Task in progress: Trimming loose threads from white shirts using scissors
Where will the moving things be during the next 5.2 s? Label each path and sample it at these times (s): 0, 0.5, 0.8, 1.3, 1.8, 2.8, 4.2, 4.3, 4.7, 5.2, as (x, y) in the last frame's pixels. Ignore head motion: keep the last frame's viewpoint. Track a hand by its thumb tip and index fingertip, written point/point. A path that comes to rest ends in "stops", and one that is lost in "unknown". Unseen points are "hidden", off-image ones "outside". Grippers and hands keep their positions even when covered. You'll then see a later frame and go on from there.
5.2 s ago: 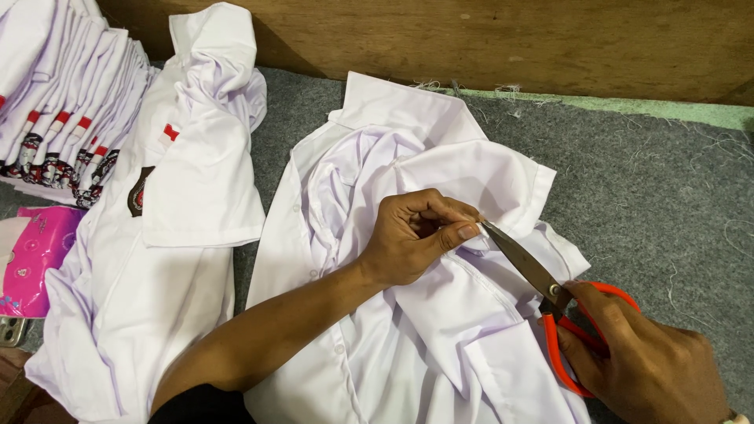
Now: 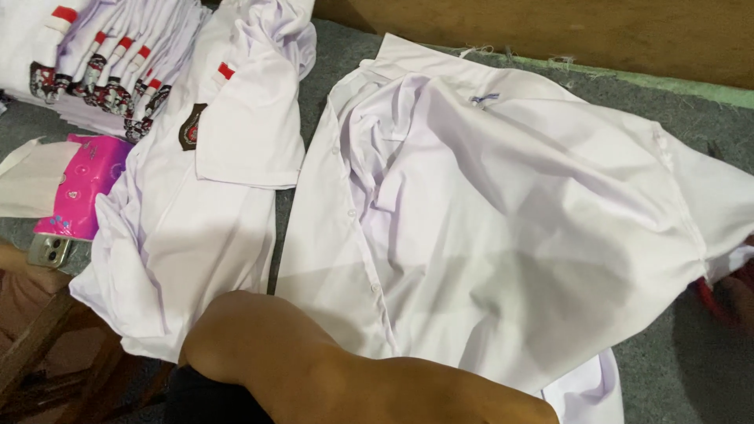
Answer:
red-handled scissors: (710, 292) (710, 292) (710, 292) (710, 292) outside hidden hidden hidden hidden hidden
white short-sleeved shirt with blue label: hidden (479, 234) (476, 232) (468, 257) (475, 258) (521, 271) (499, 226) (497, 226) (516, 220) (518, 214)

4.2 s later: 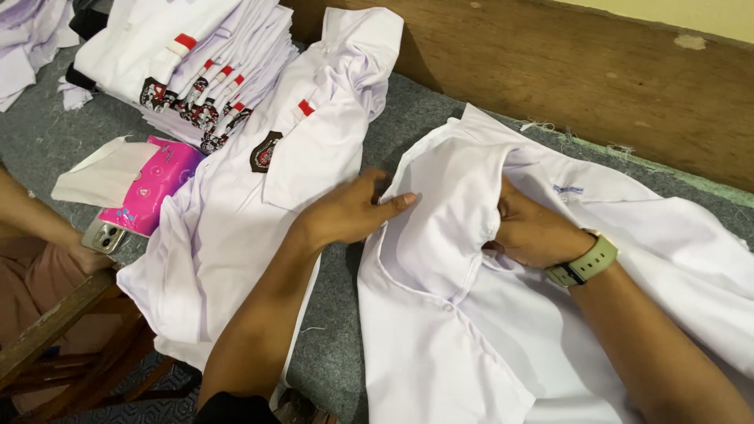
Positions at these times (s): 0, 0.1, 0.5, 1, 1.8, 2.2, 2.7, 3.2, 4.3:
white short-sleeved shirt with blue label: (536, 300) (534, 300) (556, 299) (561, 296) (524, 312) (534, 318) (529, 320) (525, 320) (523, 319)
left hand: (409, 198)/(386, 186) (409, 200)/(402, 200) (527, 343)/(546, 304) (537, 407)/(579, 388) (362, 210)/(369, 206) (394, 176)/(397, 147) (455, 220)/(443, 182) (434, 200)/(421, 169) (426, 192)/(412, 176)
right hand: (508, 241)/(504, 240) (511, 246)/(509, 245) (512, 262)/(511, 262) (509, 257)/(511, 259) (556, 194)/(570, 171) (552, 173)/(585, 150) (512, 201)/(494, 187) (539, 199)/(538, 164) (564, 182)/(525, 181)

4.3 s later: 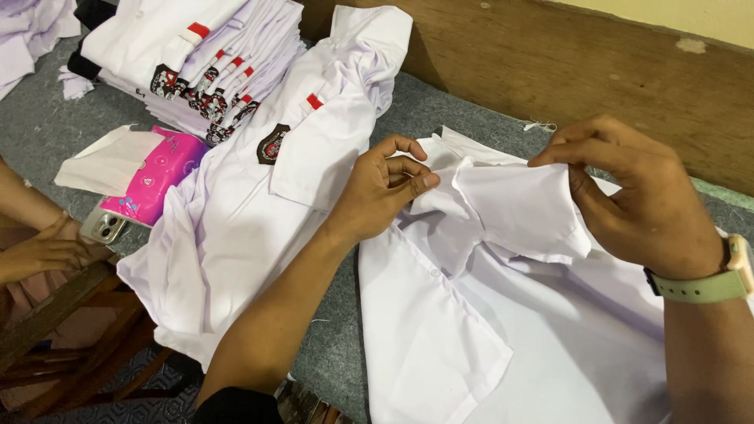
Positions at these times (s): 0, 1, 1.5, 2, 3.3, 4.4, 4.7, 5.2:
white short-sleeved shirt with blue label: (530, 300) (530, 293) (518, 287) (524, 290) (534, 281) (533, 278) (528, 269) (526, 273)
left hand: (436, 178)/(422, 163) (477, 241)/(497, 233) (468, 236)/(455, 221) (461, 226)/(456, 202) (438, 212)/(424, 226) (425, 185)/(410, 122) (406, 168)/(417, 161) (419, 187)/(406, 148)
right hand: (573, 167)/(535, 165) (520, 185)/(510, 158) (523, 201)/(521, 194) (528, 149)/(533, 187) (525, 156)/(521, 177) (509, 170)/(514, 180) (492, 191)/(497, 164) (447, 231)/(446, 220)

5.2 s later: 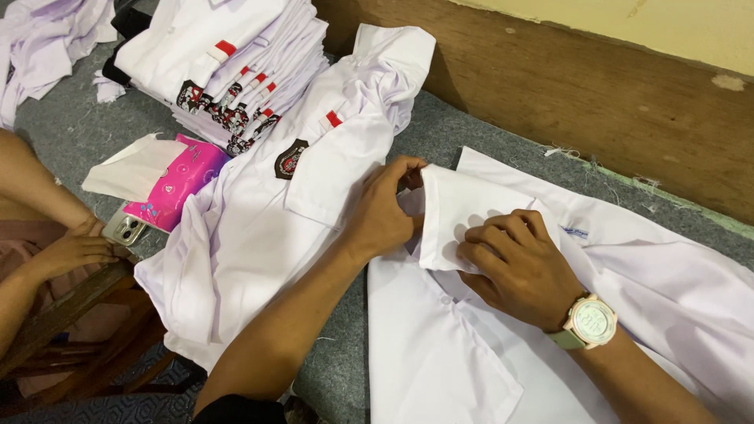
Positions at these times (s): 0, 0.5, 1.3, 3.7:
white short-sleeved shirt with blue label: (542, 312) (538, 315) (541, 314) (559, 326)
left hand: (435, 213)/(424, 173) (434, 212)/(437, 176) (412, 213)/(438, 180) (451, 206)/(471, 196)
right hand: (461, 261)/(461, 251) (469, 262)/(467, 257) (531, 215)/(525, 216) unknown

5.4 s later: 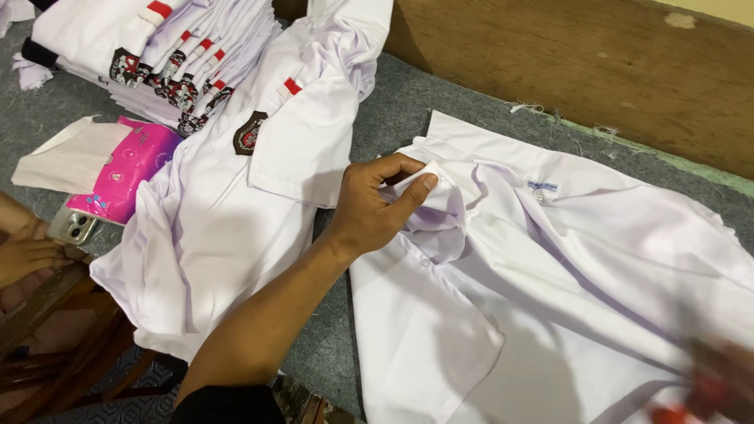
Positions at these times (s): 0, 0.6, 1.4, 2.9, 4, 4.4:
red-handled scissors: (697, 395) (509, 253) (506, 256) (510, 255) (528, 248) (524, 245)
white short-sleeved shirt with blue label: (530, 289) (514, 268) stops
left hand: (431, 177)/(432, 179) (445, 204)/(444, 194) (451, 209)/(452, 203) (449, 212)/(453, 209) (432, 190)/(434, 190) (423, 181)/(421, 173)
right hand: (627, 369)/(658, 299) (508, 287)/(526, 241) (510, 287)/(524, 244) (515, 283)/(526, 245) (522, 282)/(539, 240) (522, 280)/(536, 237)

